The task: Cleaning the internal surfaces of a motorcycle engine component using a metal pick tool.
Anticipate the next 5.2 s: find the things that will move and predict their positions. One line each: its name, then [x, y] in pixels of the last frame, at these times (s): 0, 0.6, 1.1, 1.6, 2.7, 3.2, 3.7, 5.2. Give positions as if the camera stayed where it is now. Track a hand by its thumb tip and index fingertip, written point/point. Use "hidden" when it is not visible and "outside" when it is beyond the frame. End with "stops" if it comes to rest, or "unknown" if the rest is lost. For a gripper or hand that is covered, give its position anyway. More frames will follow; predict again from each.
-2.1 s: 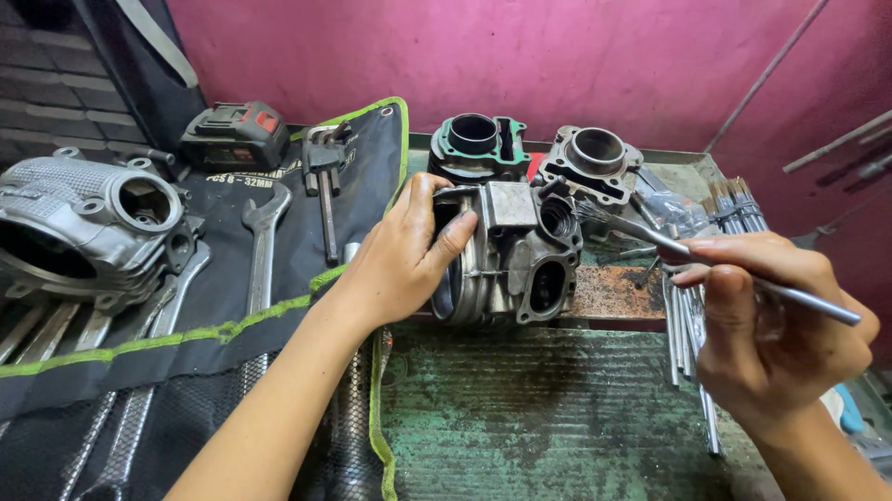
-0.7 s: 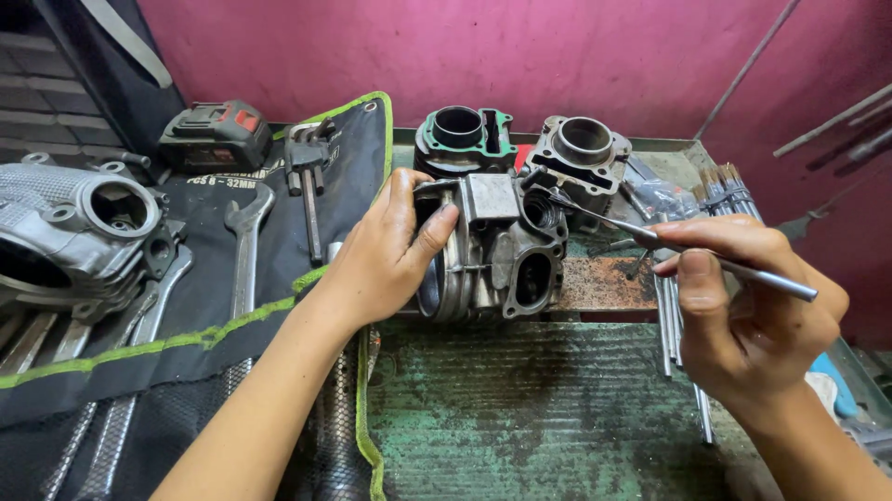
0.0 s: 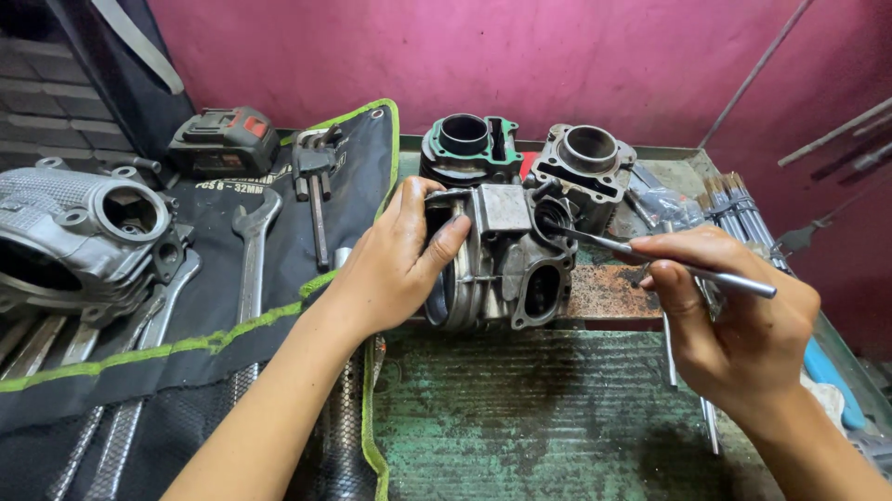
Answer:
thin silver-handled cleaning brush: [663, 259] [707, 250] [721, 242] [722, 271] [726, 271] [706, 313] [626, 339] [638, 318]
right hand: [659, 266]/[647, 244] [719, 245]/[698, 236] [742, 236]/[724, 226] [742, 272]/[717, 261] [750, 251]/[732, 251] [710, 296]/[688, 289] [628, 346]/[611, 337] [656, 341]/[626, 315]

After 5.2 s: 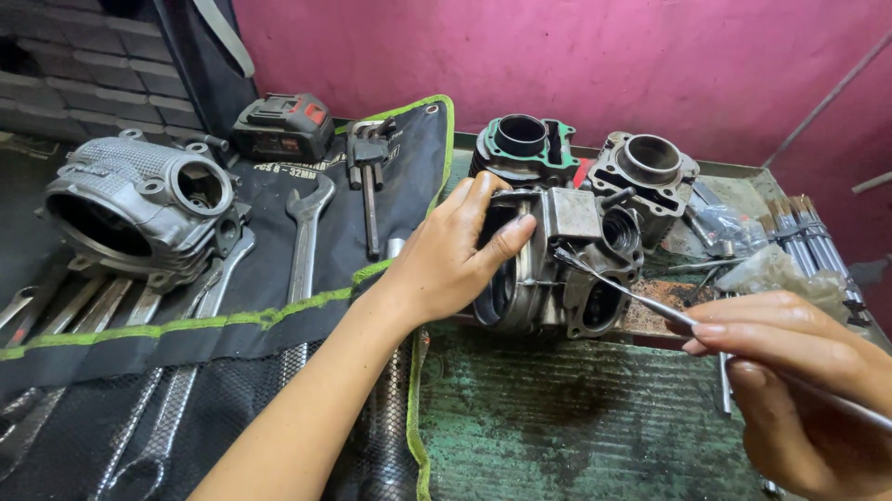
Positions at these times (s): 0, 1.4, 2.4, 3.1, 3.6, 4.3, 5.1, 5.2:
thin silver-handled cleaning brush: [719, 338] [693, 378] [610, 338] [658, 293] [722, 372] [669, 346] [692, 396] [707, 394]
left hand: [527, 223]/[512, 198] [520, 210]/[528, 207] stops
right hand: [740, 365]/[706, 334] [737, 421]/[682, 376] [607, 364]/[588, 328] [667, 301]/[636, 284] [711, 369]/[664, 364] [653, 355]/[630, 320] [672, 405]/[644, 370] [691, 409]/[655, 375]

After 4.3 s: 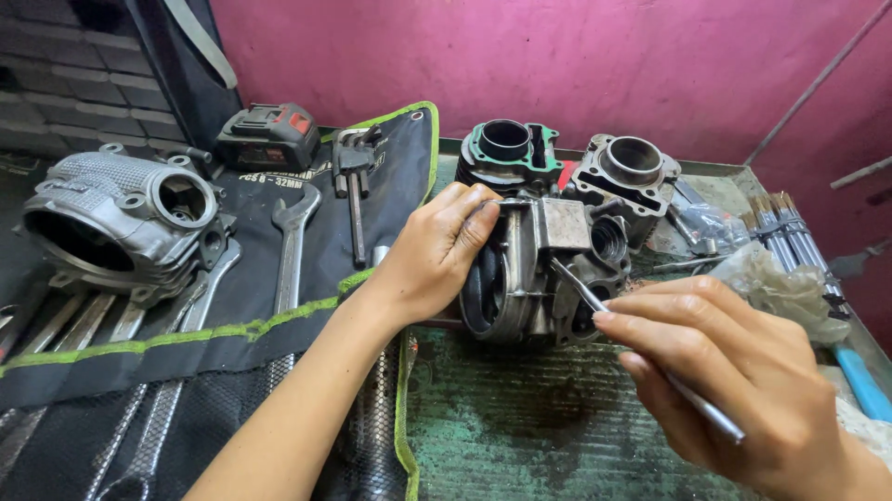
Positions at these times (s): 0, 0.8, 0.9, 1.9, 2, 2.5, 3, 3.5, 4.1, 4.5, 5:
thin silver-handled cleaning brush: [643, 347] [665, 395] [679, 393] [697, 394] [698, 384] [687, 392] [663, 382] [713, 402] [651, 403] [683, 426] [686, 416]
right hand: [628, 355]/[605, 322] [645, 405]/[619, 371] [663, 409]/[630, 376] [679, 387]/[643, 382] [695, 385]/[654, 371] [662, 380]/[638, 389] [655, 381]/[617, 364] [703, 403]/[655, 396] [650, 416]/[618, 393] [668, 426]/[634, 425] [689, 433]/[641, 412]

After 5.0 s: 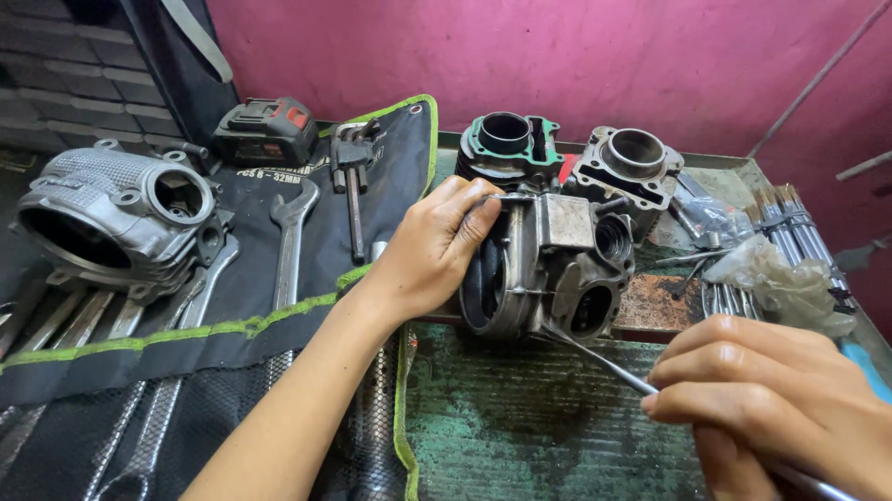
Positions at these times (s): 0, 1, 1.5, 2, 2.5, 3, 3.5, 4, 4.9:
thin silver-handled cleaning brush: [691, 413] [707, 401] [707, 406] [716, 400] [742, 341] [743, 373] [729, 326] [731, 332] [698, 355]
right hand: [694, 431]/[645, 409] [708, 406]/[666, 387] [698, 441]/[651, 384] [700, 404]/[657, 380] [758, 342]/[708, 322] [750, 373]/[699, 364] [756, 331]/[698, 317] [721, 332]/[675, 308] [688, 359]/[652, 325]

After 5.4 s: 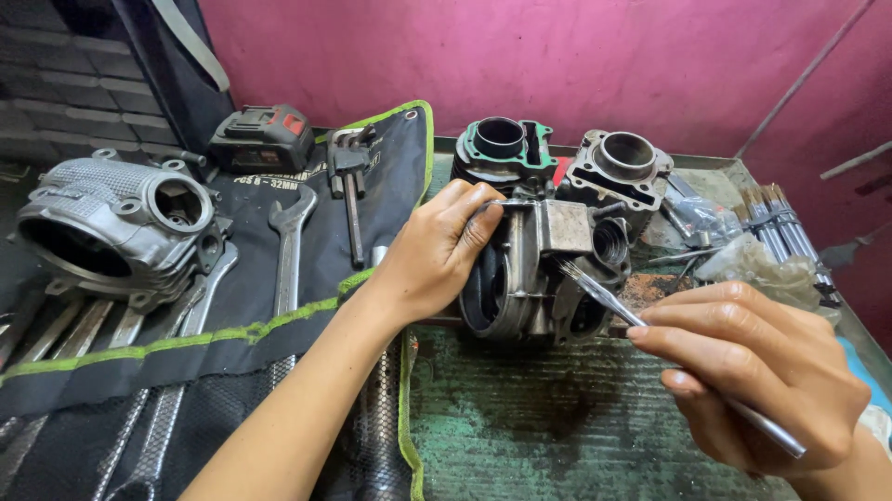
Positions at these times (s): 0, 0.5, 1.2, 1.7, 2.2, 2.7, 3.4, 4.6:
thin silver-handled cleaning brush: [679, 356] [676, 356] [676, 355] [673, 357] [676, 353] [674, 343] [653, 350] [631, 358]
right hand: [676, 367]/[641, 333] [671, 370]/[642, 336] [674, 369]/[640, 333] [667, 374]/[635, 332] [664, 365]/[634, 327] [665, 348]/[633, 317] [634, 362]/[614, 311] [617, 354]/[598, 327]

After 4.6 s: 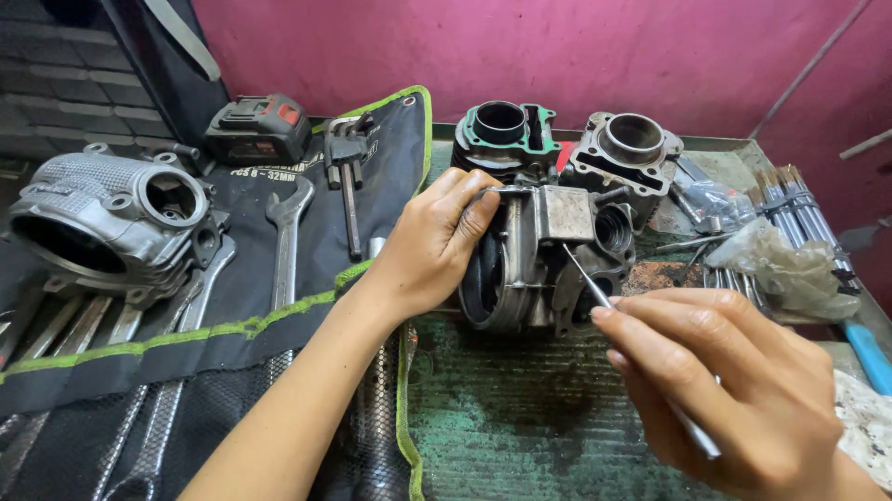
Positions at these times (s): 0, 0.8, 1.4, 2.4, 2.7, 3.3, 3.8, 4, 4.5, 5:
thin silver-handled cleaning brush: [638, 348] [634, 356] [643, 357] [636, 363] [687, 365] [747, 273] [762, 224] [748, 243] [777, 226] [777, 242]
left hand: [493, 198]/[501, 204] [493, 198]/[501, 202] [493, 198]/[501, 201] [493, 198]/[501, 204] [494, 197]/[502, 203] [490, 193]/[499, 206] [475, 183]/[469, 212] [479, 186]/[473, 210] [485, 188]/[487, 207] [481, 187]/[479, 209]
right hand: [623, 344]/[603, 316] [617, 356]/[591, 321] [628, 361]/[598, 326] [616, 364]/[590, 331] [666, 375]/[629, 339] [830, 291]/[755, 264] [786, 220]/[760, 210] [757, 234]/[725, 231] [835, 211]/[782, 221] [791, 229]/[751, 233]

